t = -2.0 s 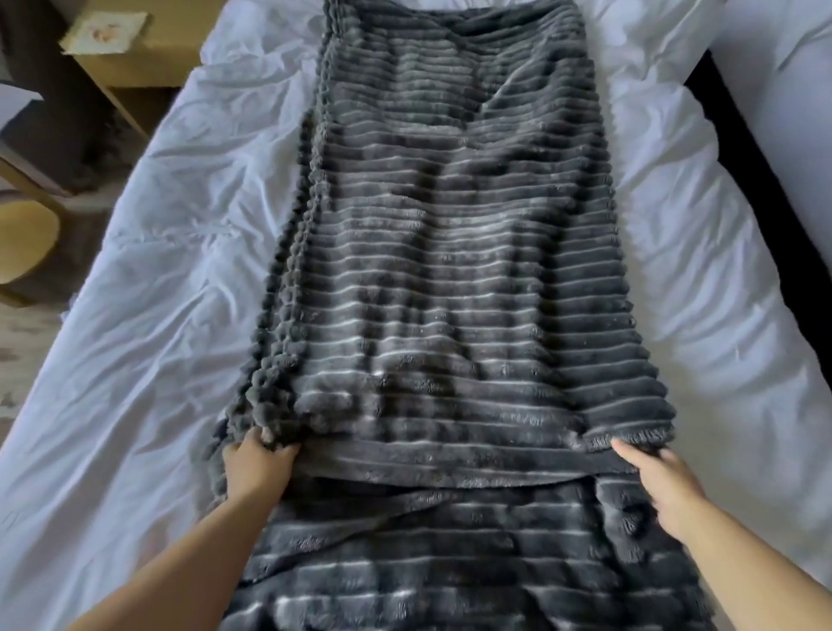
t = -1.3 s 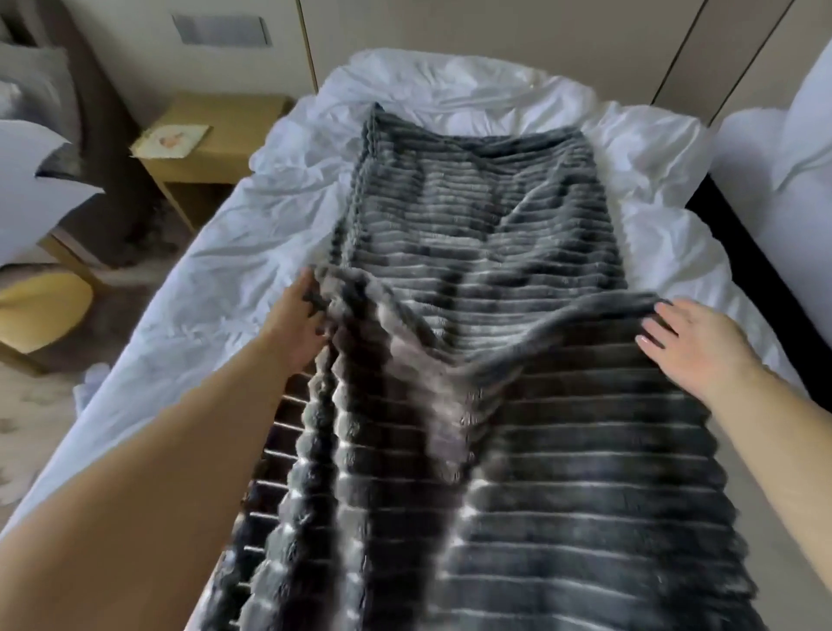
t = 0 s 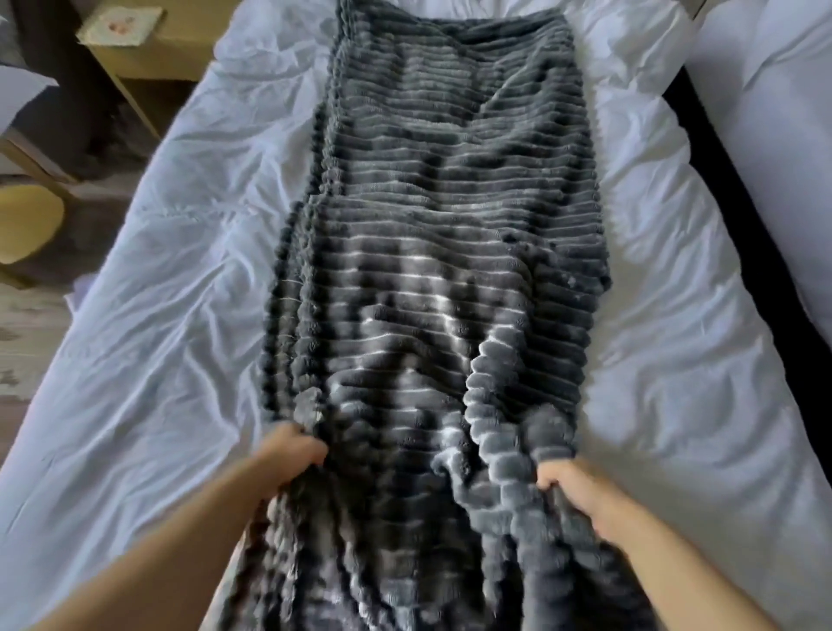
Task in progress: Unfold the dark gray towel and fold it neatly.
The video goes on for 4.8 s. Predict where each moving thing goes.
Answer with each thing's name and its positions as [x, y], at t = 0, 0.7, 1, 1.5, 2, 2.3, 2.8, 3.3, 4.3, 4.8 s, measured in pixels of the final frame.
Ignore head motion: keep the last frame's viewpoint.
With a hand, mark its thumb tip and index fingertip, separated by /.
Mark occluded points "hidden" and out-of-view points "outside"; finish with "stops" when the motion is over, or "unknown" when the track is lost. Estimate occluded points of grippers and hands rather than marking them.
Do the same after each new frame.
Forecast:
dark gray ribbed towel: [442, 312] [442, 281] [442, 287] [426, 299] [438, 530] outside hidden hidden hidden outside
left hand: [321, 461]/[315, 458] [257, 451]/[197, 473] [243, 453]/[233, 480] [189, 491]/[189, 489] outside outside outside outside outside outside
right hand: [537, 489]/[540, 491] [563, 485]/[566, 494] [534, 487]/[557, 465] [658, 589]/[647, 592] outside outside outside outside outside outside

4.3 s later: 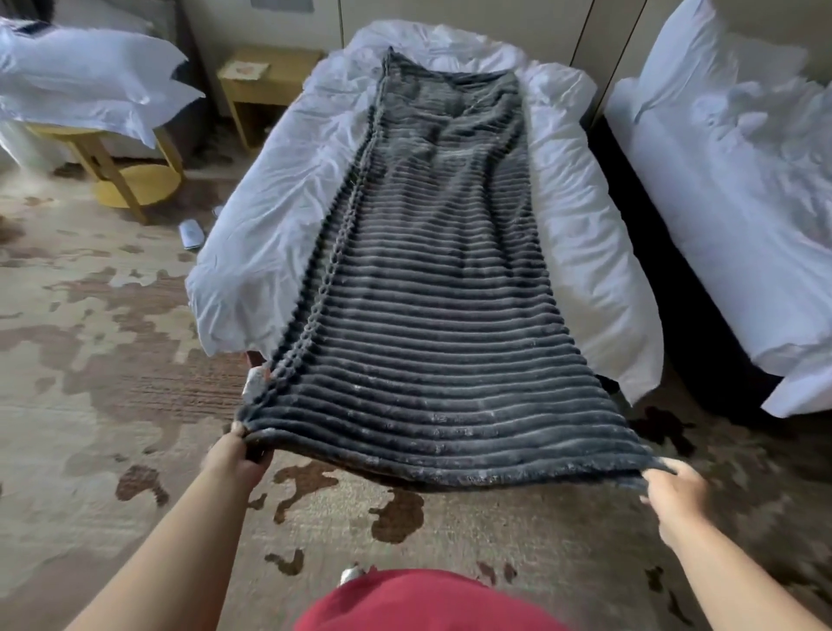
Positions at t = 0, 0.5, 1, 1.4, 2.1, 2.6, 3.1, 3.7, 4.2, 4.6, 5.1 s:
dark gray ribbed towel: [435, 280] [424, 232] [440, 180] [440, 194] [441, 211] [442, 210] [442, 210] [435, 232] [445, 208] [439, 265] [445, 205]
left hand: [241, 419]/[249, 416] [280, 305]/[290, 308] [313, 203]/[308, 212] [364, 240]/[377, 224] [370, 228]/[363, 225] [379, 249]/[376, 241] [350, 316]/[354, 340] [341, 284]/[341, 282] [321, 260]/[327, 254] [302, 335]/[310, 332] [330, 203]/[334, 209]
right hand: [648, 477]/[646, 464] [606, 332]/[612, 328] [558, 233]/[560, 225] [495, 247]/[489, 239] [501, 241]/[504, 241] [499, 267]/[499, 267] [500, 334]/[492, 349] [533, 300]/[524, 303] [582, 278]/[577, 300] [578, 372]/[570, 389] [584, 243]/[591, 266]

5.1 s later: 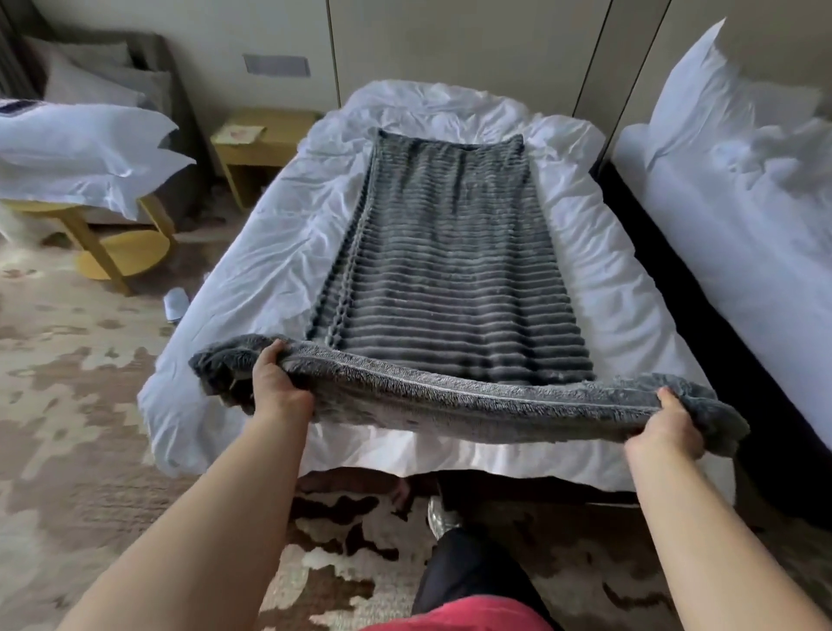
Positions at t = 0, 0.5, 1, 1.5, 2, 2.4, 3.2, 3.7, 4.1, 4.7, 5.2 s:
dark gray ribbed towel: [452, 299] [455, 295] [450, 306] [448, 325] [448, 325] [447, 323] [442, 332] [438, 353] [443, 295] [447, 287] [444, 270]
left hand: [296, 335]/[303, 342] [342, 270]/[338, 293] [390, 295]/[376, 290] [424, 333]/[410, 319] [374, 390]/[370, 411] [343, 361]/[346, 359] [282, 415]/[293, 404] [270, 423]/[277, 420] [317, 288]/[324, 294] [376, 313]/[360, 312] [362, 321]/[352, 316]
right hand: [655, 384]/[664, 408] [556, 279]/[557, 298] [506, 293]/[517, 293] [494, 339]/[500, 327] [529, 397]/[525, 413] [559, 382]/[550, 386] [611, 456]/[602, 442] [620, 467]/[619, 469] [597, 311]/[602, 328] [527, 325]/[535, 322] [522, 320]/[530, 321]

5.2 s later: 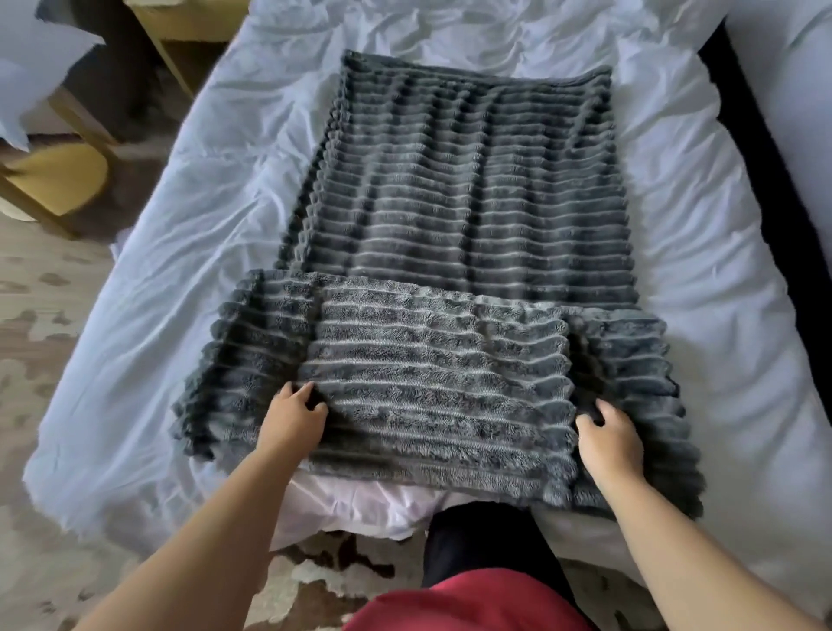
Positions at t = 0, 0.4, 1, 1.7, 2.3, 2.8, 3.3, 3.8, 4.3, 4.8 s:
dark gray ribbed towel: [458, 293] [455, 302] [456, 306] [413, 565] [417, 520] [439, 340] [445, 334] [440, 353] [444, 332] [452, 365]
left hand: [320, 400]/[309, 377] [278, 456]/[280, 476] [278, 402]/[290, 399] outside [142, 563]/[153, 579] [282, 344]/[276, 335] [323, 352]/[309, 343] [252, 469]/[249, 476] [280, 401]/[302, 406] [262, 437]/[267, 434]
right hand: [582, 409]/[594, 398] [605, 491]/[603, 514] [626, 443]/[617, 441] outside outside [598, 365]/[599, 374] [563, 356]/[563, 365] [602, 509]/[600, 518] [594, 431]/[567, 433] [648, 474]/[638, 469]

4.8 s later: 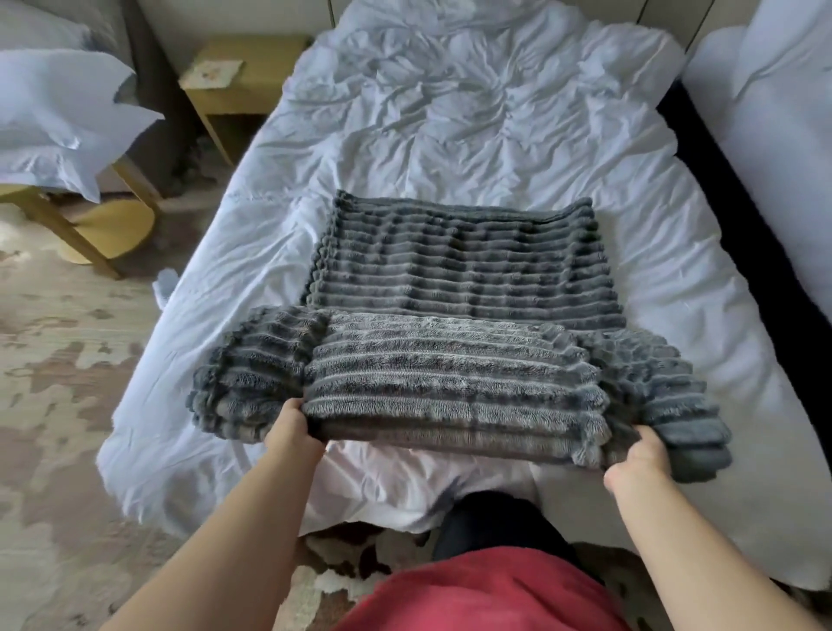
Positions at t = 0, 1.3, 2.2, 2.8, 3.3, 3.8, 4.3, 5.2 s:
dark gray ribbed towel: [462, 338] [456, 342] [459, 374] [450, 360] [438, 370] stops
left hand: [313, 395]/[315, 395] [376, 318]/[366, 313] [376, 321]/[370, 322] [394, 272]/[394, 252] [382, 252]/[364, 238] [365, 275]/[353, 269] [368, 281]/[359, 273] [516, 297]/[501, 282]
right hand: [624, 415]/[618, 416] [563, 317]/[563, 315] [483, 326]/[507, 326] [460, 256]/[470, 241] [417, 275]/[422, 258] [427, 294]/[436, 277] [423, 287]/[437, 283] [569, 302]/[572, 289]

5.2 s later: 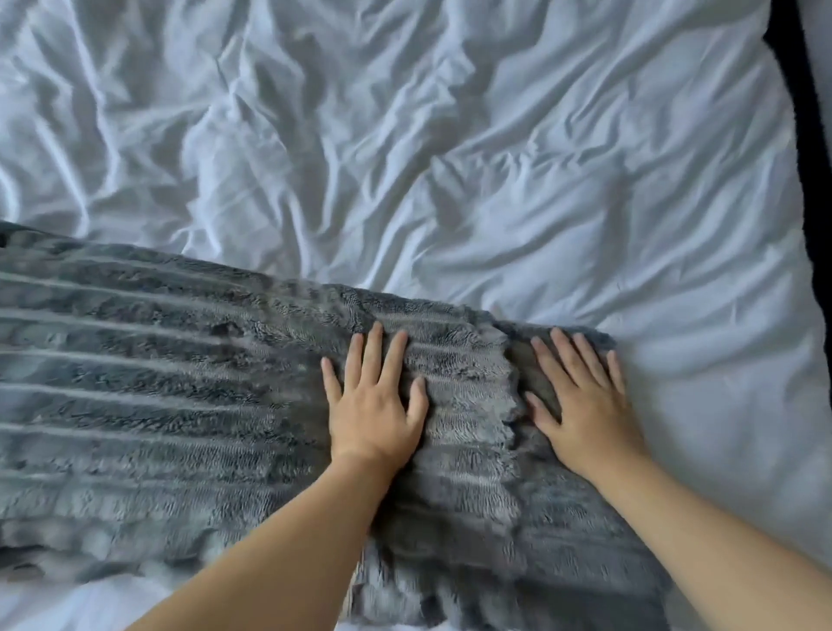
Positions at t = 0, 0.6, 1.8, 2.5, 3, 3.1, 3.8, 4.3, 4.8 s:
dark gray ribbed towel: [279, 436] [279, 436] [340, 446] [343, 620] [389, 593] [404, 601] outside [266, 513] [260, 480]
left hand: [420, 375]/[401, 325] [419, 371]/[397, 330] outside/[514, 615] outside outside outside outside outside outside
right hand: [522, 388]/[533, 339] [521, 369]/[528, 330] [585, 465]/[575, 478] outside outside outside outside outside [282, 508]/[310, 471]

